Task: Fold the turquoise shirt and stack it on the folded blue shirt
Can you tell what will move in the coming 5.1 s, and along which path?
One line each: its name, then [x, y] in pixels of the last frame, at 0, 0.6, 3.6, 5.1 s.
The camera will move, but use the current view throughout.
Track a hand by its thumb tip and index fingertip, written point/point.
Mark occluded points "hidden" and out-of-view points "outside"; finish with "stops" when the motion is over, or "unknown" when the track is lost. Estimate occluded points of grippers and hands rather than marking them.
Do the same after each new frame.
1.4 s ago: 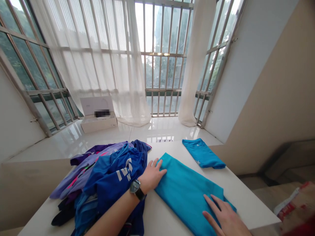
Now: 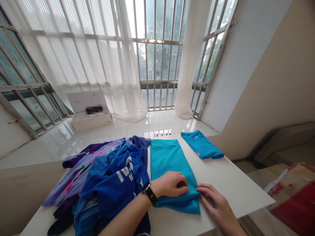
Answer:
left hand: [189, 190]/[188, 190] [183, 177]/[180, 182] [187, 193]/[183, 187] [176, 198]/[172, 196]
right hand: [200, 193]/[196, 190] [198, 201]/[198, 192] [185, 192]/[185, 194] [182, 194]/[183, 193]

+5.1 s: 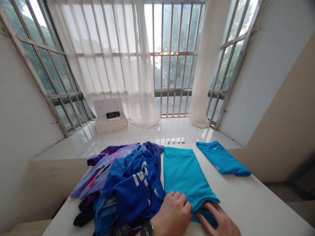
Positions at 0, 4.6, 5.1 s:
turquoise shirt with round logo: [186, 180] [189, 190] [192, 194]
left hand: [193, 215]/[188, 212] outside/[193, 214] unknown
right hand: [200, 211]/[200, 210] outside/[209, 221] unknown

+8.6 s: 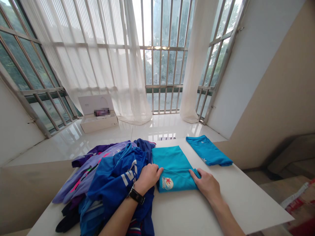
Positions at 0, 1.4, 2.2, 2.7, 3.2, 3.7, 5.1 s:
turquoise shirt with round logo: [173, 168] [171, 167] [172, 163] [170, 163] [179, 174] [178, 175] [174, 165]
left hand: [163, 167]/[158, 176] [156, 167]/[154, 170] [182, 194]/[181, 173] [173, 183]/[174, 169] [173, 182]/[175, 176] [184, 198]/[174, 191] [174, 188]/[173, 181]
right hand: [191, 169]/[197, 178] [189, 168]/[194, 176] [193, 169]/[191, 165] [179, 187]/[176, 169] [182, 192]/[181, 182] [201, 184]/[194, 180] [186, 188]/[182, 179]

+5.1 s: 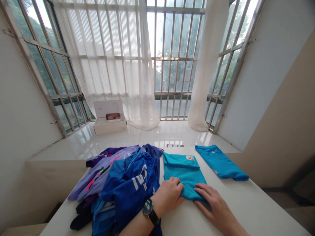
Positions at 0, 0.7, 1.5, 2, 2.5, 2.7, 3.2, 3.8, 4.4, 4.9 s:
left hand: [185, 199]/[183, 191] [179, 191]/[182, 189] [174, 191]/[178, 186] [171, 174]/[169, 178] [171, 177]/[168, 181] [171, 176]/[169, 179] [170, 174]/[167, 179] [171, 176]/[168, 180] [171, 175]/[169, 177] [174, 179]/[172, 182]
right hand: [197, 201]/[193, 190] [197, 202]/[194, 189] [202, 190]/[200, 186] [198, 176]/[200, 176] [199, 177]/[200, 181] [200, 177]/[200, 178] [202, 178]/[208, 183] [203, 179]/[207, 183] [202, 179]/[208, 185] [203, 179]/[205, 182]

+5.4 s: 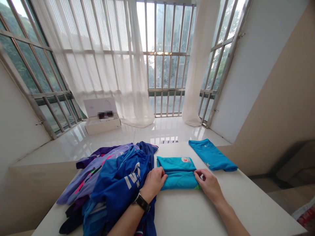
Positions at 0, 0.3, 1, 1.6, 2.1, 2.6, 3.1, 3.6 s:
left hand: [166, 175]/[164, 178] [173, 179]/[176, 178] [166, 172]/[166, 170] [164, 172]/[160, 173] [164, 172]/[162, 173] [163, 171]/[161, 171] stops

